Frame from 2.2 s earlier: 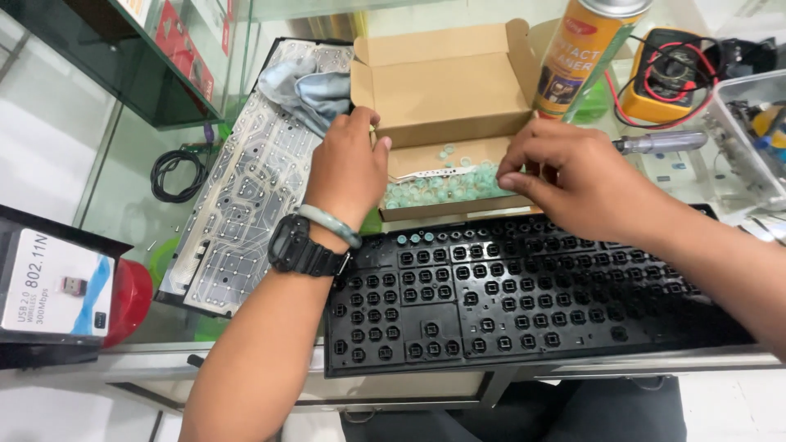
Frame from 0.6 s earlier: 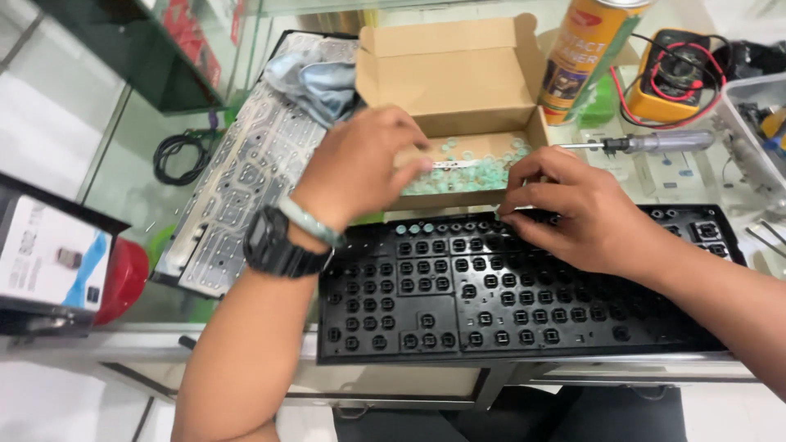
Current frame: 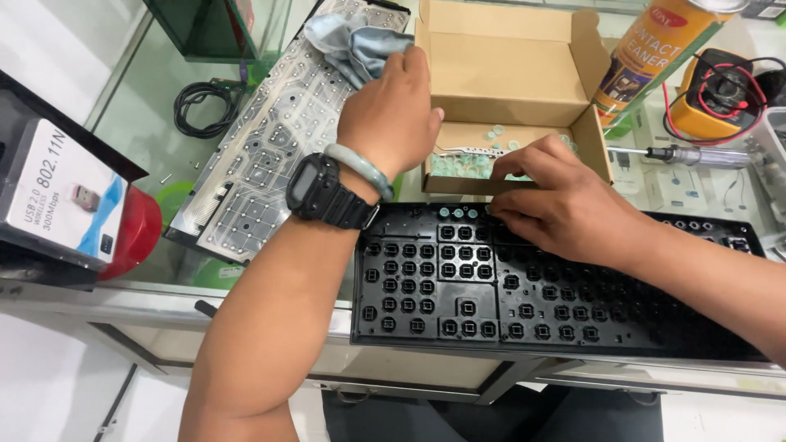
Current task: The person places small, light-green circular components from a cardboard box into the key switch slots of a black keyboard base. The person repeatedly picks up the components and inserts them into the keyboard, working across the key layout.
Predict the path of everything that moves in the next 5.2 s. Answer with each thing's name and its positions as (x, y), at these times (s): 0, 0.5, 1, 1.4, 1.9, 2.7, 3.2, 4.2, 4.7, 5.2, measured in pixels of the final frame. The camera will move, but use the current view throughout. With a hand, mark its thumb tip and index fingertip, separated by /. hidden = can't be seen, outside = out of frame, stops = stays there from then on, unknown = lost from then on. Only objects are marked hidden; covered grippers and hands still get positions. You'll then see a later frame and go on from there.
light-green rubber dome: hidden hidden hidden hidden hidden (487, 150) (538, 154) (532, 193) hidden hidden
left hand: (441, 110)/(417, 78) (439, 111)/(419, 86) (437, 113)/(419, 92) (451, 140)/(462, 146) (467, 141)/(472, 129) (480, 150)/(485, 138) (543, 151)/(550, 149) (533, 192)/(546, 169) (499, 224)/(500, 222) (504, 185)/(486, 214)
right hand: (496, 213)/(496, 207) (491, 217)/(494, 212) (509, 207)/(490, 213) (573, 140)/(562, 140) (559, 159)/(567, 154) (496, 148)/(492, 140) (543, 156)/(529, 156) (545, 183)/(548, 177) (659, 179)/(649, 153) (672, 218)/(657, 188)

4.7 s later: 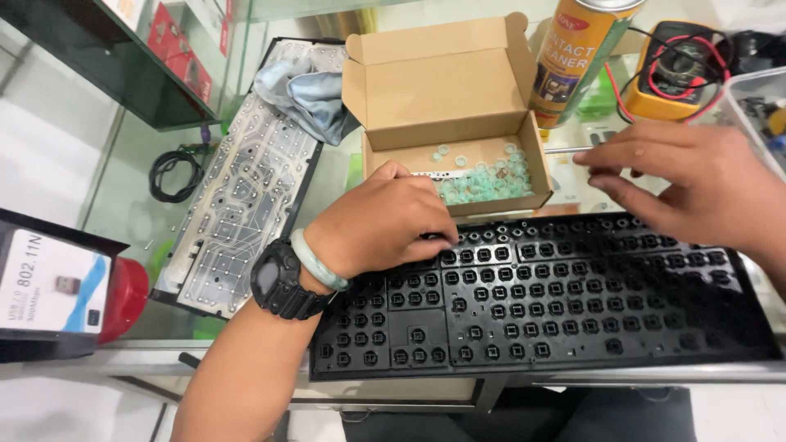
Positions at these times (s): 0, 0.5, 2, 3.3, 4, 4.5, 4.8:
light-green rubber dome: hidden hidden hidden (462, 175) (471, 240) (469, 213) (470, 193)
left hand: (447, 249)/(449, 246) (444, 211)/(427, 244) (380, 172)/(390, 185) (455, 187)/(460, 177) (470, 236)/(459, 239) (463, 212)/(462, 216) (468, 198)/(465, 199)
right hand: (596, 187)/(580, 163) (617, 225)/(596, 196) (563, 192)/(540, 184) (459, 178)/(460, 185) (618, 172)/(601, 156) (610, 180)/(588, 161) (614, 178)/(591, 162)

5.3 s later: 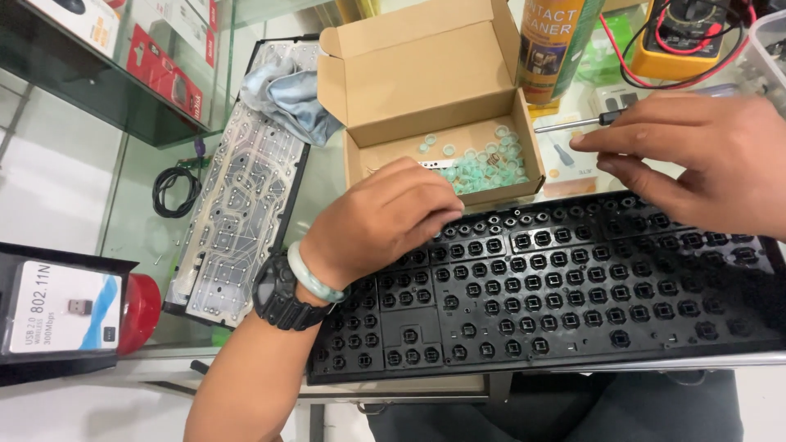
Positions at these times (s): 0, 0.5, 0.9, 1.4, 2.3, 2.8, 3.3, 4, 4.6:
black keyboard base: (531, 285) (531, 285) (531, 285) (531, 285) (531, 285) (531, 285) (527, 290) (521, 277) (509, 249)
open cardboard box: (430, 107) (430, 107) (430, 107) (430, 107) (430, 107) (430, 107) (430, 107) (432, 107) (424, 89)
light-green rubber dome: (461, 211) (467, 232) hidden hidden hidden hidden hidden (442, 199) (442, 199)
left hand: (460, 218)/(456, 207) (453, 243)/(469, 233) (444, 227)/(445, 234) (439, 208)/(443, 231) (448, 224)/(440, 231) (445, 232)/(451, 222) (425, 228)/(444, 240) (390, 206)/(413, 198) (375, 185)/(410, 181)
right hand: (605, 161)/(576, 143) (602, 171)/(566, 152) (601, 175)/(564, 155) (598, 184)/(561, 166) (589, 330)/(522, 206) (603, 360)/(518, 217) (609, 380)/(519, 221) (609, 368)/(518, 230) (595, 329)/(515, 196)

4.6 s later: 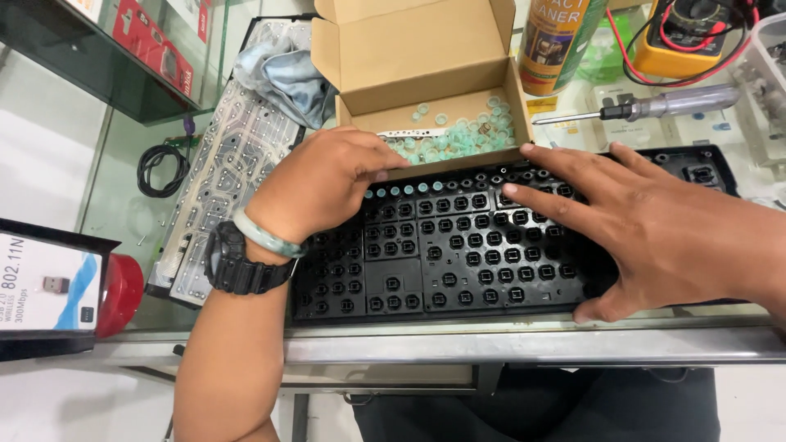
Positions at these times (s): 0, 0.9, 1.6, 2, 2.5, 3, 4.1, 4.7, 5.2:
left hand: (372, 171)/(406, 168) (376, 171)/(415, 163) (382, 150)/(418, 133) (382, 146)/(409, 125) (374, 132)/(389, 147) (406, 156)/(436, 149) (444, 168)/(444, 155) (418, 140)/(417, 129) (421, 142)/(426, 111)
right hand: (584, 321)/(512, 186) (579, 331)/(515, 188) (596, 334)/(526, 174) (593, 285)/(554, 150) (587, 265)/(554, 153) (585, 264)/(550, 158) (586, 271)/(543, 166) (582, 270)/(540, 173) (582, 275)/(539, 179)

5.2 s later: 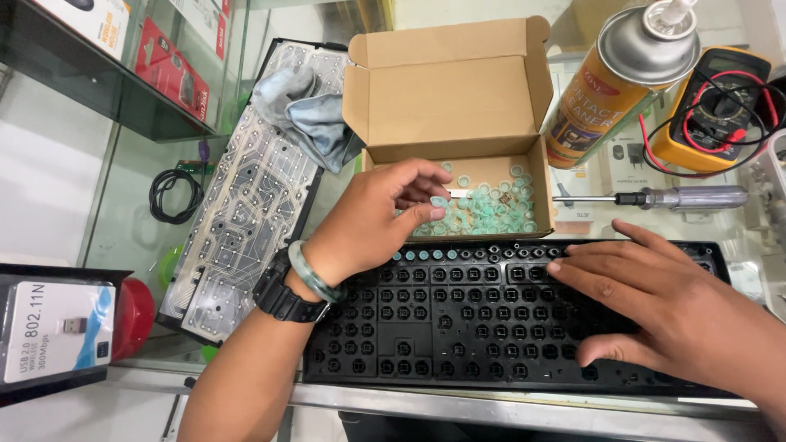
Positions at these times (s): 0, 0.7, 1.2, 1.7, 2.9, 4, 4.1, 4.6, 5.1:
light-green rubber dome: (438, 203) (435, 199) (433, 197) (429, 201) (528, 295) (480, 248) (480, 247) (477, 248) (473, 251)
left hand: (441, 213)/(449, 183) (429, 201)/(442, 197) (429, 198)/(441, 193) (423, 206)/(434, 204) (521, 305)/(520, 290) (424, 236)/(424, 234) stops
right hand: (582, 365)/(552, 269) (581, 362)/(550, 271) (579, 365)/(550, 275) (581, 358)/(551, 273) (534, 322)/(543, 305) (482, 249)/(483, 247) (481, 248)/(481, 246) (480, 249)/(482, 247) (482, 250)/(481, 257)

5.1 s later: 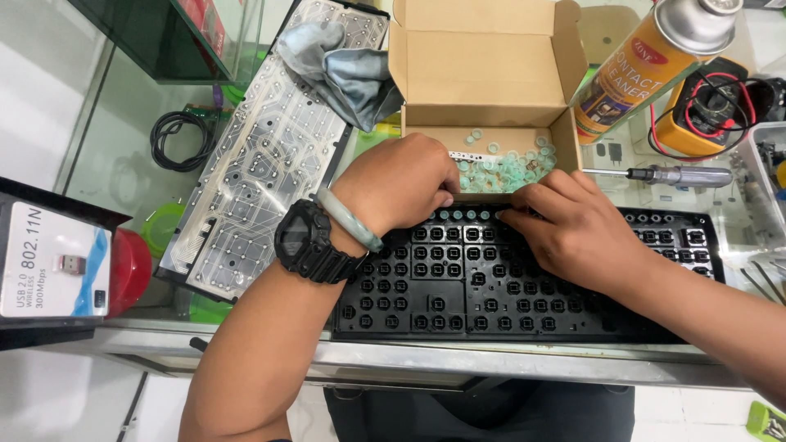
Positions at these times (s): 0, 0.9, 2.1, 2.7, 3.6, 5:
light-green rubber dome: hidden hidden (492, 161) (521, 189) hidden (510, 213)
left hand: (448, 199)/(444, 200) (452, 188)/(459, 194) (472, 171)/(479, 163) (512, 191)/(517, 186) (507, 189)/(485, 219) (405, 135)/(401, 123)
right hand: (513, 210)/(509, 218) (518, 182)/(510, 182) (505, 167)/(511, 160) (525, 192)/(527, 189) (638, 191)/(632, 167) (515, 217)/(523, 210)

